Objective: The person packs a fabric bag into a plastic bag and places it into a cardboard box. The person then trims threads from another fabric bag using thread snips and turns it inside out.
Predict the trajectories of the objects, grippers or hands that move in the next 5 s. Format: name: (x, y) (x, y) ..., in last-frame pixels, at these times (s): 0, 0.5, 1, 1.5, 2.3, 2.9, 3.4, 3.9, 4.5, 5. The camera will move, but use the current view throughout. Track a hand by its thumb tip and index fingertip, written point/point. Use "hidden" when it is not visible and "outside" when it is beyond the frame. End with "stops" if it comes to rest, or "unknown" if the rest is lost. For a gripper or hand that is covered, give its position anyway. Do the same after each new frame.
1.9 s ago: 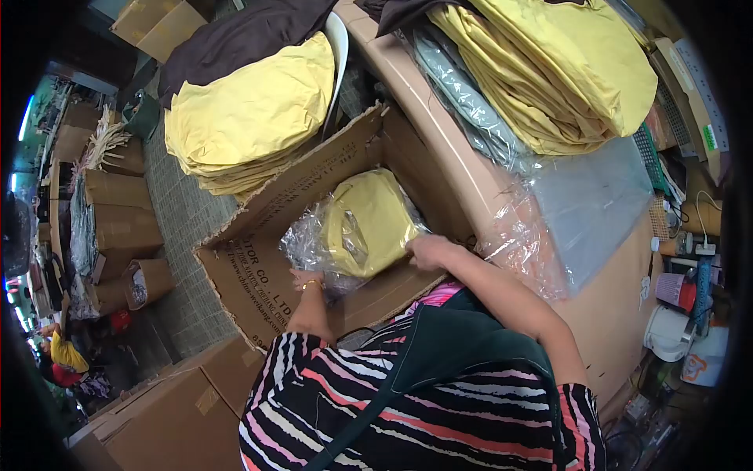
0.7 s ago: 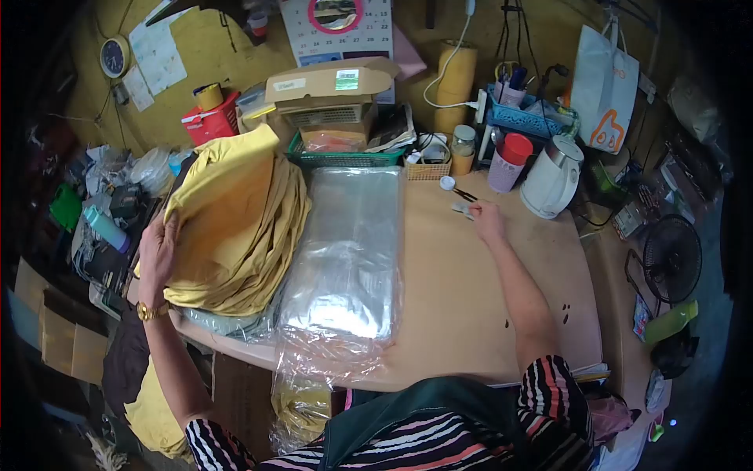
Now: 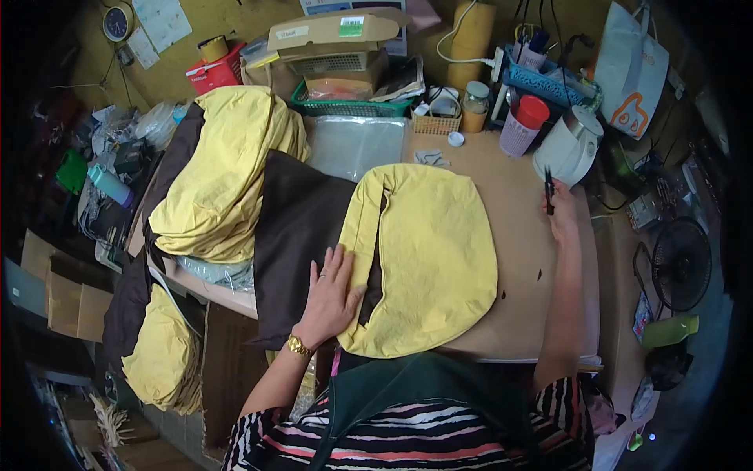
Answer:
yellow fabric bag with brown lining: (376, 253) (408, 268) (432, 275) (435, 272) (483, 184) (443, 273) (446, 273) stops
black thread snips: (549, 192) (498, 261) (503, 265) (444, 270) (473, 259) (492, 250) (465, 272) (478, 269) (485, 246) (486, 249)
left hand: (363, 292)/(350, 253) (399, 296)/(378, 258) (435, 333)/(445, 303) (416, 314)/(416, 299) (262, 223)/(271, 223) (372, 263)/(373, 258) (418, 225)/(411, 224) (424, 229)/(418, 234) (332, 205)/(327, 202) unknown
right hand: (549, 192)/(547, 178) (488, 264)/(490, 267) (486, 273)/(495, 252) (429, 270)/(428, 257) (633, 201)/(633, 190) (477, 248)/(480, 245) (459, 275)/(462, 268) (463, 269)/(466, 266) (479, 243)/(483, 237) (483, 249)/(486, 244)

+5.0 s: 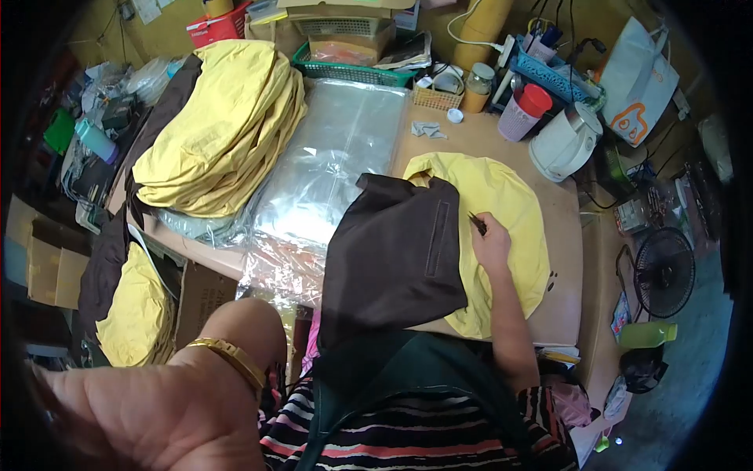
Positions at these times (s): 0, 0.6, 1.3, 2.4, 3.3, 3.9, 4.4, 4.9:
yellow fabric bag with brown lining: (438, 247) (446, 248) (439, 260) (447, 264) (452, 286) (449, 261) stops
black thread snips: (478, 224) (485, 230) (435, 194) (460, 212) (423, 190) (472, 172) (471, 192) (502, 172)
right hand: (474, 224)/(478, 219) (481, 230)/(485, 227) (405, 200)/(417, 202) (435, 207)/(450, 205) (438, 197)/(445, 207) (443, 163)/(451, 173) (437, 188)/(444, 195) (478, 161)/(483, 179)

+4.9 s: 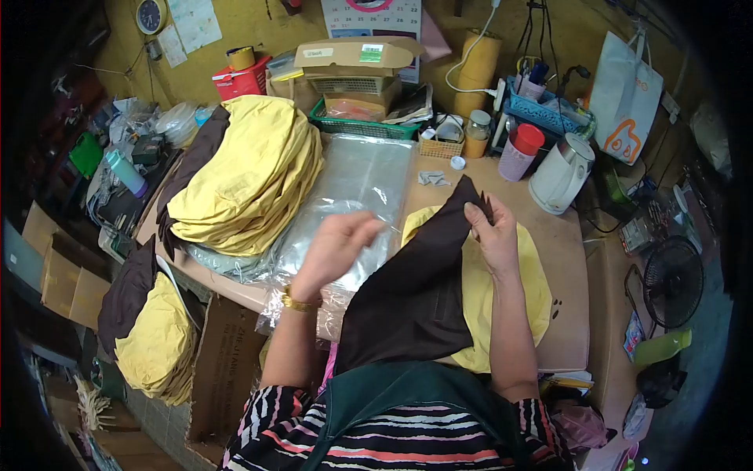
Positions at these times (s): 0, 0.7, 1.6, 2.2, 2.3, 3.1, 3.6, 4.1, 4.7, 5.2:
yellow fabric bag with brown lining: (447, 286) (444, 286) (444, 285) (435, 297) (434, 298) (430, 303) (439, 296) (439, 288) stops
black thread snips: (486, 210) (490, 211) (487, 214) (408, 242) (404, 241) (402, 247) (414, 228) (466, 203) (461, 214) (470, 212)
left hand: (380, 223)/(370, 237) (417, 231)/(417, 226) (371, 228)/(375, 237) (369, 227)/(383, 239) (370, 228)/(384, 239) (374, 235)/(386, 250) (380, 243)/(385, 258) (346, 211)/(353, 211) (389, 217)/(393, 222) (258, 200)/(271, 216)
right hand: (464, 203)/(470, 217) (469, 202)/(473, 217) (469, 206)/(471, 217) (415, 254)/(420, 240) (413, 253)/(421, 248) (411, 255)/(422, 259) (407, 253)/(393, 240) (440, 211)/(449, 213) (431, 218)/(448, 224) (444, 213)/(457, 219)

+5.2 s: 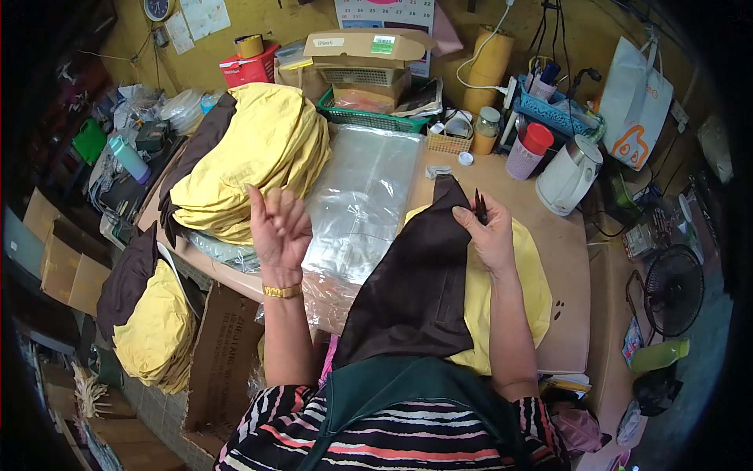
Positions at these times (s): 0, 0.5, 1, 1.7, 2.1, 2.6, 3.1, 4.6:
black thread snips: (480, 208) (472, 215) (473, 215) (464, 218) (472, 218) (452, 237) (444, 239) (483, 220)
left hand: (264, 187)/(277, 204) (405, 213)/(405, 216) (313, 182)/(324, 206) (390, 216)/(385, 220) (287, 191)/(292, 195) (368, 241)/(383, 220) (392, 219)/(401, 213) (380, 239)/(380, 243)
right hand: (453, 209)/(466, 215) (444, 215)/(460, 223) (446, 214)/(459, 221) (438, 218)/(452, 225) (447, 216)/(461, 225) (422, 236)/(439, 235) (415, 242)/(422, 246) (461, 209)/(471, 227)

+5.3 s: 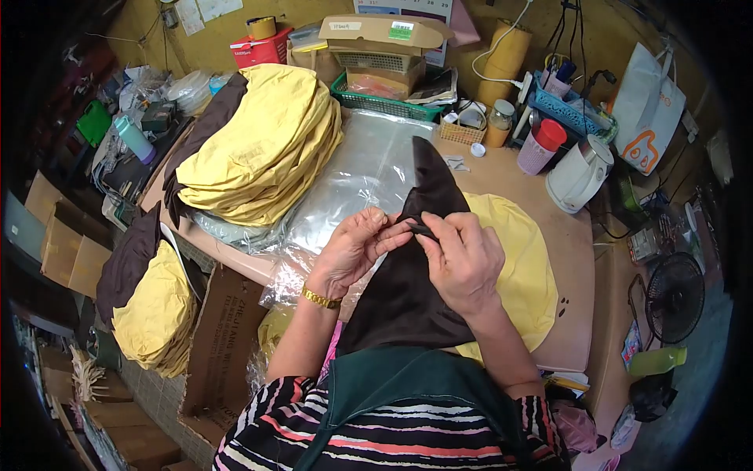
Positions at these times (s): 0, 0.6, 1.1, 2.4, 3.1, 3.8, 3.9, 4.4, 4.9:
yellow fabric bag with brown lining: (447, 277) (444, 278) (453, 267) (499, 268) (503, 252) (501, 258) (503, 257) (502, 255) (495, 247)
black thread snips: (425, 230) (417, 228) (482, 230) (486, 208) (537, 185) (473, 231) (475, 231) (465, 251) (446, 256)
left hand: (377, 210)/(389, 218) (384, 214)/(394, 223) (389, 210)/(398, 218) (410, 191)/(419, 206) (401, 216)/(396, 212) (410, 227)/(400, 217) (437, 248)/(420, 231) (414, 257)/(398, 268) (399, 254)/(401, 265)
right hand: (425, 240)/(432, 218) (425, 238)/(437, 238) (477, 227)/(491, 219) (467, 205)/(469, 210) (522, 175)/(520, 176) (473, 234)/(476, 225) (474, 234)/(478, 225) (458, 250)/(461, 246) (443, 263)/(450, 248)

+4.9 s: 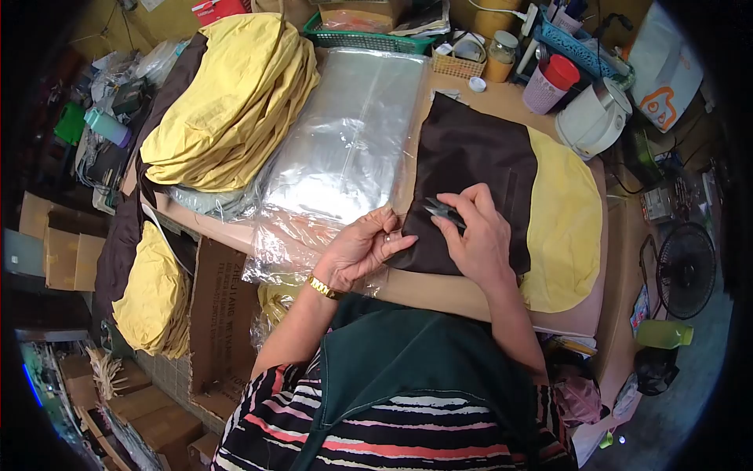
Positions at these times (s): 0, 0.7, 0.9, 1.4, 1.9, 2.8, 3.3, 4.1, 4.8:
yellow fabric bag with brown lining: (504, 200) (499, 201) (499, 202) (499, 202) (506, 199) (523, 198) (519, 197) stops
black thread snips: (444, 211) (423, 219) (422, 215) (457, 207) (476, 188) (480, 203) (451, 211) (442, 226) (469, 217)
left hand: (387, 209)/(390, 223) (390, 206)/(391, 228) (391, 207)/(392, 226) (388, 205)/(386, 223) (418, 241)/(398, 218) (413, 204)/(423, 202) (394, 203)/(411, 215) (396, 206)/(408, 212) (385, 196)/(403, 208)
right hand: (440, 220)/(448, 201) (424, 226)/(432, 210) (426, 223)/(435, 208) (431, 201)/(445, 183) (465, 182)/(465, 182) (458, 198)/(467, 205) (447, 219)/(458, 197) (442, 233)/(452, 221) (441, 209)/(455, 191)

